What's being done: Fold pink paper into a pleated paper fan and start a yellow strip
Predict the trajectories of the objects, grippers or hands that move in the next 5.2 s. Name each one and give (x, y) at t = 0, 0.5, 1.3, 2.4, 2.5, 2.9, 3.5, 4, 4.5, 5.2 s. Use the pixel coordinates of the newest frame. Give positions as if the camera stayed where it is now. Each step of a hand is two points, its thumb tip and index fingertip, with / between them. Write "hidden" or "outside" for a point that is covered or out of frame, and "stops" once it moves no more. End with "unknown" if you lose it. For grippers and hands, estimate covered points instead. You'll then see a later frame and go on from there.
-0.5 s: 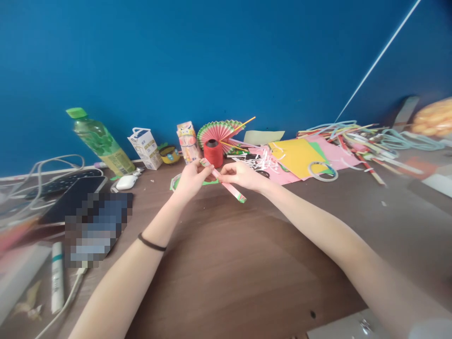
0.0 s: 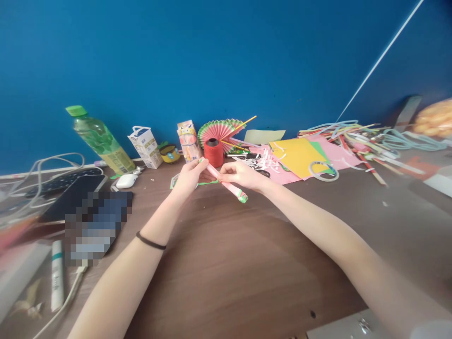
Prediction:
pink pleated paper fan with green edge: (223, 180) (220, 181) (220, 184) (218, 169) (218, 169) (217, 166) stops
left hand: (211, 159)/(212, 170) (204, 156)/(213, 170) (212, 162)/(212, 172) (220, 176)/(225, 182) (219, 177)/(224, 182) (216, 178)/(219, 183) stops
right hand: (217, 179)/(222, 182) (215, 181)/(220, 184) (212, 181)/(220, 184) (222, 167)/(216, 172) (222, 167)/(216, 172) (221, 168)/(215, 170) (222, 166)/(217, 170) stops

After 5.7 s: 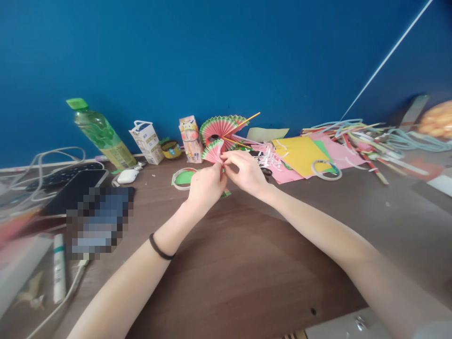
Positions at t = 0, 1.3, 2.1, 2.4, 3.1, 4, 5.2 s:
pink pleated paper fan with green edge: (217, 157) (218, 154) (221, 151) (222, 152) (219, 163) (210, 162) (230, 152)
left hand: (222, 173)/(221, 174) (224, 171)/(225, 174) (221, 171)/(222, 171) (222, 171)/(224, 172) (221, 164)/(223, 171) (211, 164)/(219, 163) (218, 158)/(223, 157)
right hand: (227, 165)/(224, 170) (230, 163)/(229, 168) (228, 161)/(225, 168) (230, 161)/(226, 168) (238, 150)/(239, 154) (269, 149)/(262, 148) (228, 159)/(226, 153)

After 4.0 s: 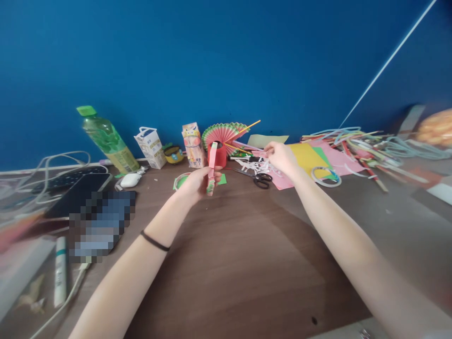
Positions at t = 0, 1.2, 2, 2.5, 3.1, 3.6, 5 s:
pink pleated paper fan with green edge: (212, 168) (231, 158) (229, 161) (229, 158) stops
left hand: (213, 169)/(220, 169) (220, 163)/(225, 163) (226, 167)/(224, 161) (226, 166)/(224, 161) (234, 174)/(233, 168) (234, 173)/(231, 167) (230, 171)/(227, 167)
right hand: (270, 155)/(262, 154) (229, 165)/(228, 159) (231, 180)/(224, 165) (233, 171)/(231, 161) (239, 162)/(236, 154) (238, 162)/(239, 150) (236, 160)/(234, 148)

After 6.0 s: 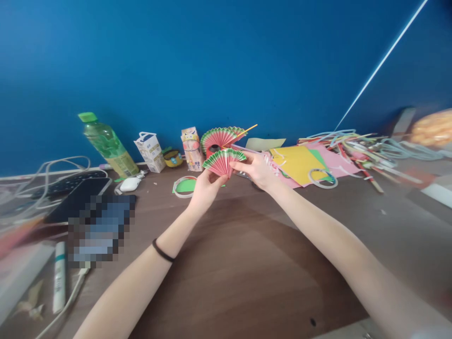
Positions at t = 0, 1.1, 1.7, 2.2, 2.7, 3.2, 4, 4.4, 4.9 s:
pink pleated paper fan with green edge: (225, 162) (224, 173) (229, 178) (231, 179) (232, 180) (228, 180) (228, 180) (228, 182) (222, 176)
left hand: (230, 175)/(226, 167) (231, 188)/(225, 183) (234, 195)/(235, 192) (240, 184)/(236, 190) (239, 185)/(237, 191) (226, 185)/(225, 197) (225, 186)/(225, 196) (225, 186)/(225, 197) (220, 182)/(221, 185)
right hand: (230, 164)/(228, 161) (223, 178)/(222, 172) (225, 189)/(217, 167) (226, 180)/(227, 172) (226, 179)/(229, 173) (223, 177)/(227, 177) (224, 177)/(226, 178) (225, 177)/(226, 177) (227, 172)/(226, 168)

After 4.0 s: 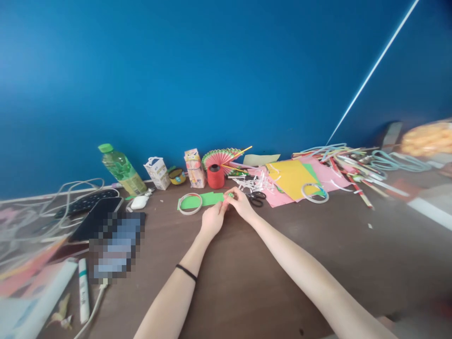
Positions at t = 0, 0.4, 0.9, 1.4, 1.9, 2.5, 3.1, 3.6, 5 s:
pink pleated paper fan with green edge: (228, 199) (228, 200) (223, 195) (220, 193) (221, 194) (227, 192) (196, 196) stops
yellow paper sheet: (292, 178) (292, 178) (292, 178) (292, 178) (292, 178) (292, 178) (292, 178) (292, 178) (294, 166)
thin white tape roll: (190, 203) (190, 203) (190, 203) (190, 203) (190, 203) (183, 203) (173, 205) stops
small green paper piece: (203, 200) (203, 200) (203, 200) (203, 200) (203, 200) (198, 199) (178, 202) stops
left hand: (225, 204)/(226, 212) (226, 204)/(226, 213) (221, 201)/(222, 202) (214, 196)/(215, 199) (215, 198)/(217, 199) (202, 203)/(205, 197) (192, 198)/(191, 192) (206, 202)/(207, 198) (205, 203)/(207, 197)
right hand: (224, 197)/(227, 197) (225, 196)/(226, 196) (227, 193)/(226, 187) (225, 194)/(227, 188) (226, 194)/(227, 189) (234, 190)/(233, 185) (203, 191)/(203, 184) (261, 180)/(258, 180) (294, 172)/(299, 173)

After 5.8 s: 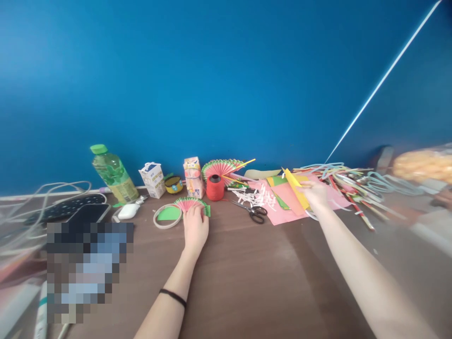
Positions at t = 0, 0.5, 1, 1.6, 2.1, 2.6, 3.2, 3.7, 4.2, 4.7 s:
yellow paper sheet: (297, 188) (283, 173) (228, 237) (228, 236) (223, 233) stops
left hand: (203, 215)/(206, 209) (202, 215)/(206, 208) (201, 211)/(207, 205) (211, 257)/(208, 265) (204, 252)/(201, 262) (206, 255)/(202, 263) (205, 255)/(201, 264) (204, 255)/(211, 252) (204, 260)/(227, 256) (204, 259)/(227, 255)
right hand: (296, 187)/(300, 185) (283, 187)/(280, 186) (236, 253)/(234, 256) (238, 252)/(242, 255) (236, 245)/(243, 248) (237, 248)/(246, 251) (237, 248)/(246, 251) (237, 248)/(247, 250) (239, 248)/(250, 248) (249, 243)/(249, 240)

